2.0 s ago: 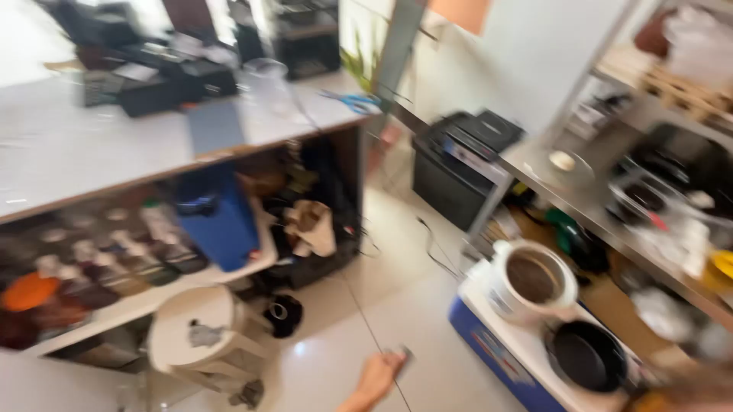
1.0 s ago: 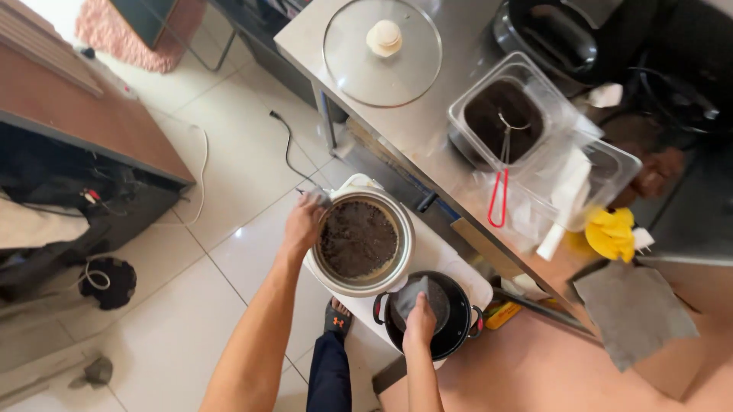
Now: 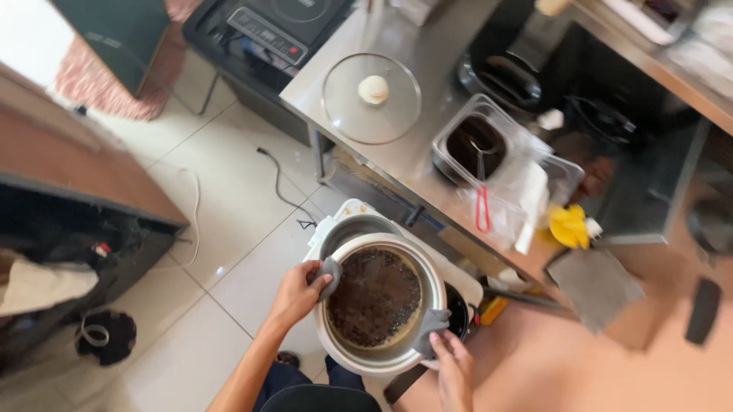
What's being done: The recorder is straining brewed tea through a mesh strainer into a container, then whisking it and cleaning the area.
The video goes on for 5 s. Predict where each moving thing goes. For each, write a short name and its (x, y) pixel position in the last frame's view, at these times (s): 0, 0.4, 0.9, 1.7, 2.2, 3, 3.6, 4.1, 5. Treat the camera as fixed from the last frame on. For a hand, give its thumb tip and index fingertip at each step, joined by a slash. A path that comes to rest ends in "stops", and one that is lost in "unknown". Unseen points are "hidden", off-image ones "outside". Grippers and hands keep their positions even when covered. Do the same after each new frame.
metal inner cooker pot: (379, 302) (370, 371) outside outside outside outside outside stops
small gray cloth: (328, 276) (329, 313) outside outside outside outside outside outside hidden
small gray cloth: (432, 332) outside outside outside outside outside outside outside hidden
left hand: (329, 275)/(324, 266) (331, 310)/(335, 297) outside outside outside outside outside outside outside
right hand: (435, 336)/(434, 328) outside outside outside outside outside outside outside outside

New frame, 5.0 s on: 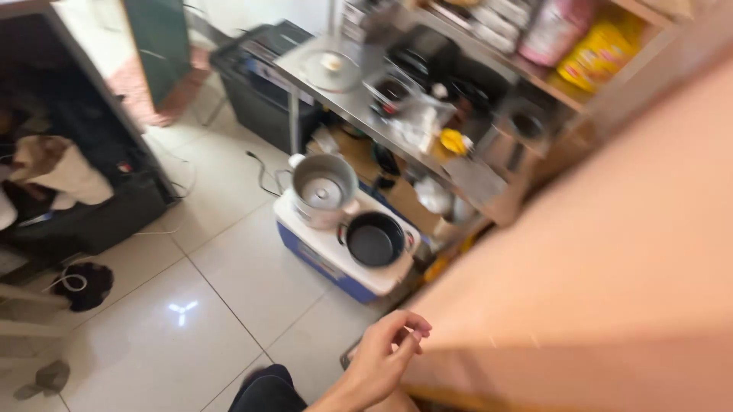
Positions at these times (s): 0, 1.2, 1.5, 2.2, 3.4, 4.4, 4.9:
clear square plastic container: (389, 90) (389, 52) (380, 33) (363, 188) outside outside outside
red-handled wire skimmer: hidden (398, 122) (389, 113) (339, 261) outside outside outside
left hand: (414, 333)/(423, 328) (373, 91)/(372, 81) (360, 89)/(359, 78) (314, 217)/(329, 209) outside outside outside
right hand: (425, 340)/(427, 327) (405, 126)/(412, 123) (396, 123)/(405, 119) (339, 280)/(347, 279) outside outside outside

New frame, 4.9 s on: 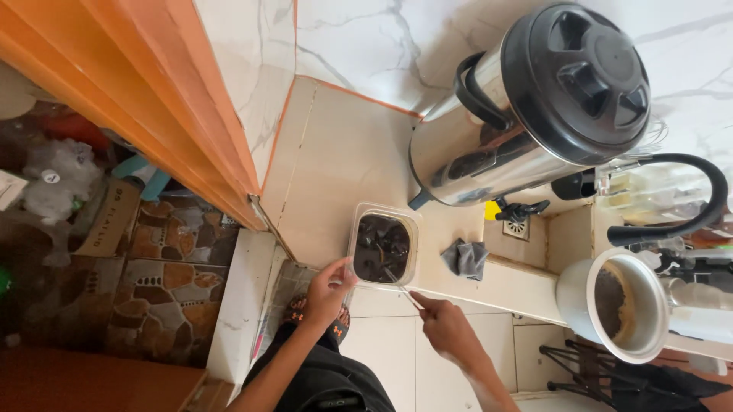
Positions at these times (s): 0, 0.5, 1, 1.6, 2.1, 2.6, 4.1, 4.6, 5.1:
clear square plastic container: (384, 245) (386, 243) (387, 243) (387, 242) (386, 245) (387, 243) (379, 234) (375, 215) (352, 176)
red-handled wire skimmer: (401, 287) (401, 282) (406, 279) (418, 274) (417, 275) (416, 287) (415, 280) (428, 272) (499, 295)
left hand: (355, 278)/(351, 257) (357, 276)/(353, 256) (356, 277)/(352, 258) (358, 277)/(353, 257) (358, 278)/(353, 258) (357, 277)/(353, 257) (345, 263)/(342, 254) (335, 243)/(330, 224) (309, 211)/(303, 193)
right hand: (424, 309)/(413, 289) (428, 323)/(416, 300) (432, 316)/(422, 295) (441, 310)/(432, 289) (447, 317)/(436, 290) (446, 316)/(427, 291) (432, 333)/(429, 301) (448, 317)/(435, 297) (486, 326)/(489, 316)

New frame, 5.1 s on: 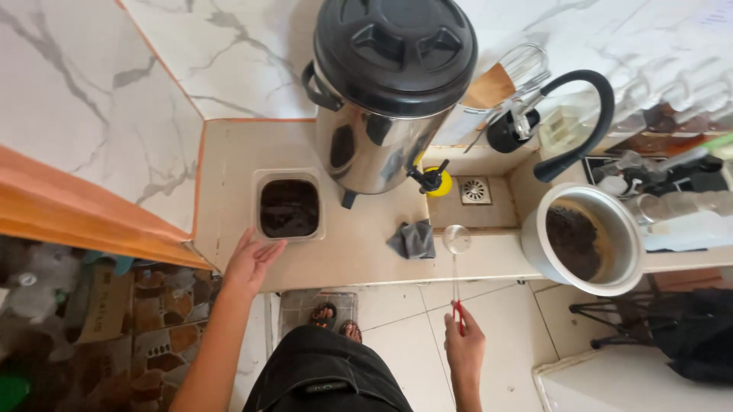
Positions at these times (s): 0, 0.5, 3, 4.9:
red-handled wire skimmer: (456, 280) (453, 243) hidden hidden
blue mesh strainer: hidden hidden outside (411, 181)
left hand: (259, 242)/(254, 227) (274, 264)/(277, 258) outside (398, 252)/(393, 252)
right hand: (447, 314)/(452, 303) (442, 268)/(456, 255) unknown

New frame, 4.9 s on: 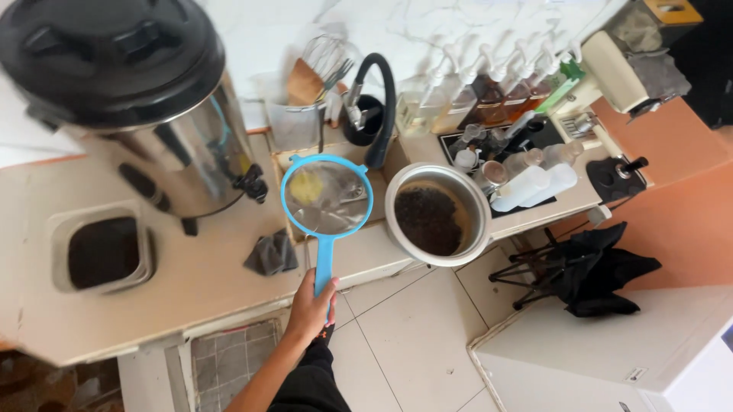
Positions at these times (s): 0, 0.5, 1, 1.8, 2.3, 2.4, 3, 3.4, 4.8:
metal inner cooker pot: (438, 215) (438, 215) (438, 215) (438, 215) (438, 215) (438, 215) (444, 202) (444, 201) (441, 189)
small gray cloth: (282, 252) (282, 252) (282, 252) (328, 283) (495, 258) (492, 240) (490, 223) (491, 220) (492, 188)
blue mesh strainer: (328, 208) (333, 194) (335, 197) (341, 160) (354, 192) (354, 197) (332, 210) (340, 206) (383, 192)
left hand: (336, 281)/(332, 282) (341, 260)/(339, 263) (337, 263)/(334, 265) (330, 221)/(326, 223) (351, 249)/(349, 252) (352, 254)/(350, 256) (338, 273)/(337, 275) (347, 269)/(346, 274) (367, 233)/(362, 244)

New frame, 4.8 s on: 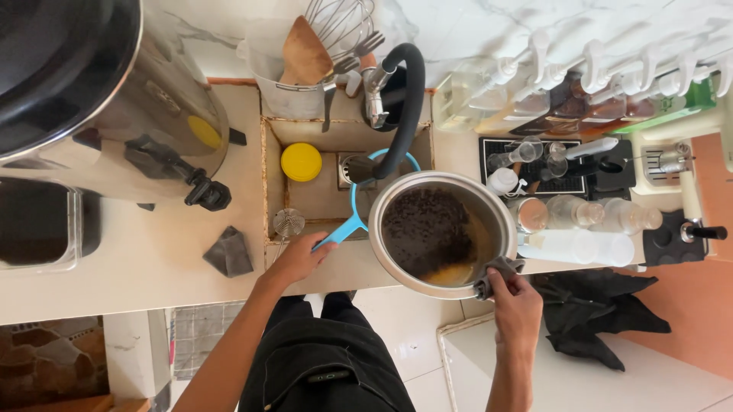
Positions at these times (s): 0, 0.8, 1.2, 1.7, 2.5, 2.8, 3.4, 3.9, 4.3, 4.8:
metal inner cooker pot: (441, 233) (429, 219) (424, 208) (406, 199) (389, 195) (397, 191) (411, 188) (468, 231) (469, 240) (467, 227)
small gray cloth: (497, 276) (484, 242) (468, 212) (433, 207) (401, 224) (409, 218) (462, 215) (510, 291) (494, 304) (494, 293)
blue mesh strainer: (376, 200) (384, 198) (379, 199) (373, 203) (369, 199) (370, 197) (361, 189) (361, 183) (361, 172) (363, 169)
left hand: (336, 246)/(327, 252) (347, 254)/(339, 257) (346, 257)/(338, 257) (347, 257)/(338, 258) (353, 253)/(346, 250) (354, 253)/(348, 248) (346, 256)/(337, 257) (342, 253)/(338, 256) (343, 248)/(335, 251) (341, 242)/(335, 244)
right hand: (493, 271)/(493, 270) (485, 235)/(491, 237) (467, 213)/(480, 213) (435, 216)/(454, 213) (408, 228)/(424, 225) (414, 223)/(434, 221) (463, 213)/(480, 214) (522, 284)/(516, 278) (501, 299)/(498, 293) (495, 288)/(492, 282)

